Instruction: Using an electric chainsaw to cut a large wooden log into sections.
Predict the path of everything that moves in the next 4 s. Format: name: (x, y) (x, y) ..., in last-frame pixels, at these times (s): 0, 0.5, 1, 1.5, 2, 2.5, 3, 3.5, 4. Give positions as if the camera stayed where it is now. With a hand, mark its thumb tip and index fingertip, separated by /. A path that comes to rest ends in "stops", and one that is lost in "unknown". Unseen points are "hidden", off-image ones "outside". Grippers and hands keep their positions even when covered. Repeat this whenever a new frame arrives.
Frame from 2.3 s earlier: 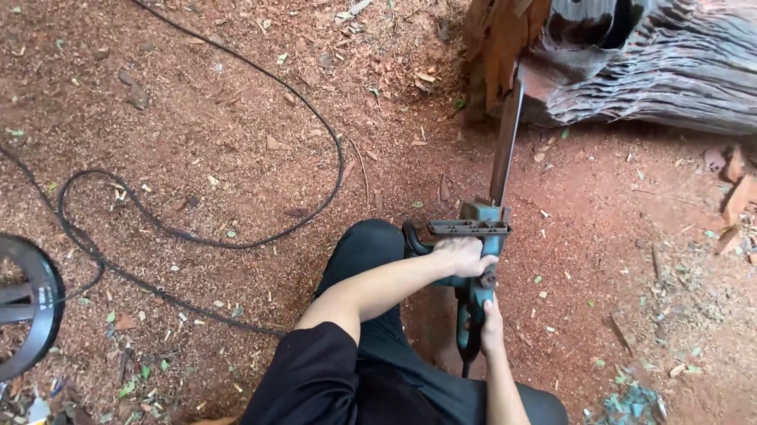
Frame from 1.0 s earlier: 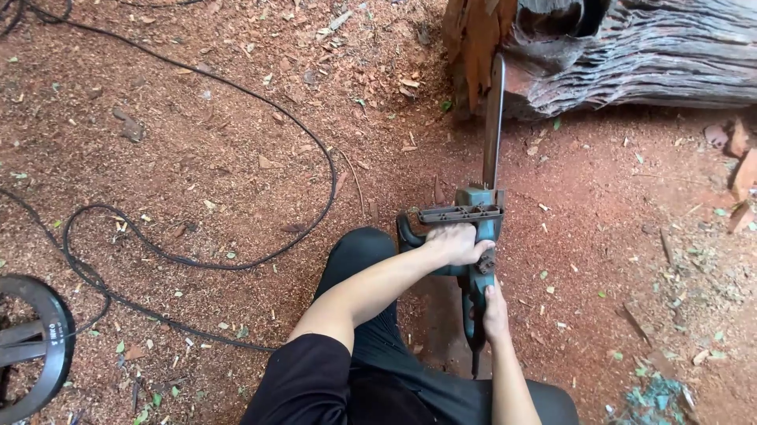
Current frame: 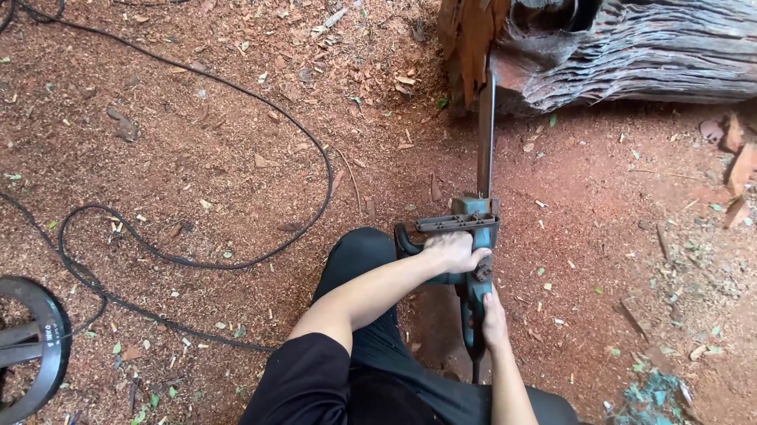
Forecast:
teal electric chainsaw: (475, 231) (480, 218) (480, 211) (481, 209) (503, 213) (531, 191) (534, 175) (537, 140) (536, 156)
left hand: (491, 251)/(465, 251) (490, 241)/(467, 240) (493, 232)/(469, 230) (494, 228)/(468, 227) (534, 215)/(489, 227) (564, 167)/(508, 188) (570, 145)/(515, 182) (567, 111)/(509, 149) (569, 126)/(510, 166)
right hand: (489, 294)/(483, 278) (493, 282)/(485, 268) (495, 274)/(488, 260) (495, 271)/(488, 257) (526, 299)/(526, 275) (562, 276)/(557, 255) (582, 275)/(573, 255) (578, 228)/(574, 210) (576, 252)/(572, 234)

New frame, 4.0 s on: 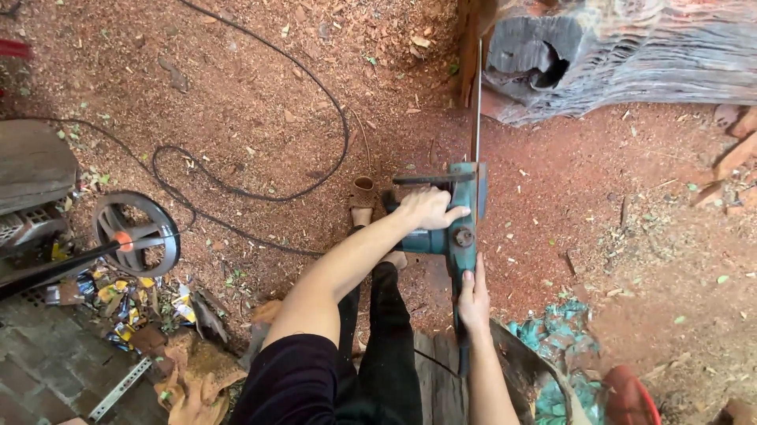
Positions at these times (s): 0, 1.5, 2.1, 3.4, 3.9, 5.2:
teal electric chainsaw: (464, 207) (464, 212) (462, 232) (463, 209) stops
left hand: (469, 214)/(442, 215) (469, 217)/(444, 217) (468, 237)/(442, 238) (468, 213)/(445, 213) (472, 212)/(442, 210) (473, 216)/(442, 217)
right hand: (470, 270)/(481, 251) (474, 274)/(481, 255) (472, 293)/(476, 273) (472, 272)/(478, 254) (467, 267)/(474, 251) (471, 271)/(477, 256)

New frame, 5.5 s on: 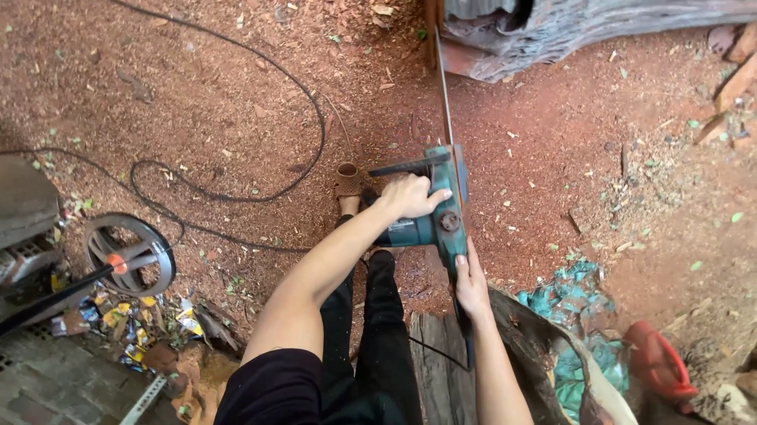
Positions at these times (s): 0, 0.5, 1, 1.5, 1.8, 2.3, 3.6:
teal electric chainsaw: (444, 194) (445, 206) (435, 196) (438, 212) (435, 203) stops
left hand: (452, 196)/(426, 202) (447, 209)/(426, 216) (442, 198)/(422, 201) (437, 216)/(417, 220) (433, 207)/(416, 213) (425, 199)/(409, 209) (435, 208)/(413, 214)
right hand: (463, 257)/(469, 238) (469, 267)/(473, 251) (461, 257)/(462, 241) (455, 279)/(465, 260) (455, 270)/(464, 250) stops

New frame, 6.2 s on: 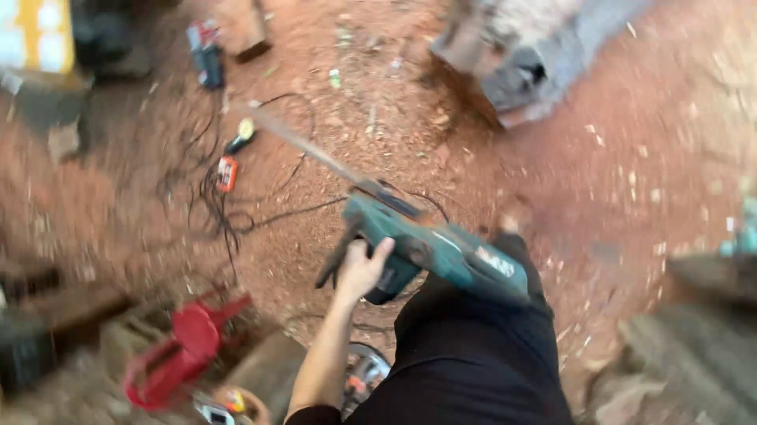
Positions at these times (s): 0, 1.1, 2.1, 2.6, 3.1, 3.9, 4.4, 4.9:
teal electric chainsaw: (400, 234) (354, 107) (555, 170) (576, 184) (584, 182) (552, 182) (557, 188) (562, 191)
left hand: (390, 237)/(385, 250) (333, 102)/(318, 119) (563, 150)/(536, 171) (586, 171)/(564, 180) (592, 174)/(572, 196) (550, 175)/(539, 198) (555, 181)/(546, 203) (561, 183)/(548, 207)
right hand: (539, 390)/(532, 385) (457, 299)/(479, 318) (598, 235)/(604, 191) (639, 235)/(635, 194) (647, 233)/(646, 199) (604, 228)/(608, 200) (605, 233)/(611, 206) (608, 236)/(613, 211)

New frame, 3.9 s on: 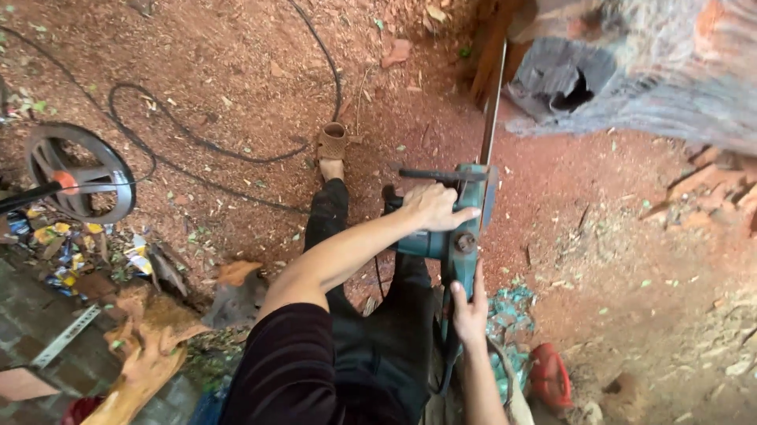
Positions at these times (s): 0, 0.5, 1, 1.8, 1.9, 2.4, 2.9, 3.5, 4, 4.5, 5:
teal electric chainsaw: (467, 211) (463, 219) (461, 223) (452, 243) (454, 241) (466, 209) (461, 217) (458, 222) (453, 224) stops
left hand: (479, 213)/(441, 214) (474, 220)/(440, 221) (473, 224)/(437, 225) (464, 245)/(430, 245) (465, 242)/(432, 243) (475, 209)/(446, 209) (465, 219)/(440, 222) (468, 222)/(438, 226) (464, 223)/(431, 228) (464, 216)/(428, 223) (462, 219)/(429, 221)
right hand: (456, 287)/(480, 265) (451, 291)/(476, 270) (449, 291)/(471, 271) (442, 309)/(463, 287) (442, 306)/(464, 285) (459, 280)/(481, 260) (455, 290)/(475, 269) (449, 292)/(471, 272) (448, 298)/(468, 278) (445, 295)/(470, 276) (441, 290)/(462, 271)

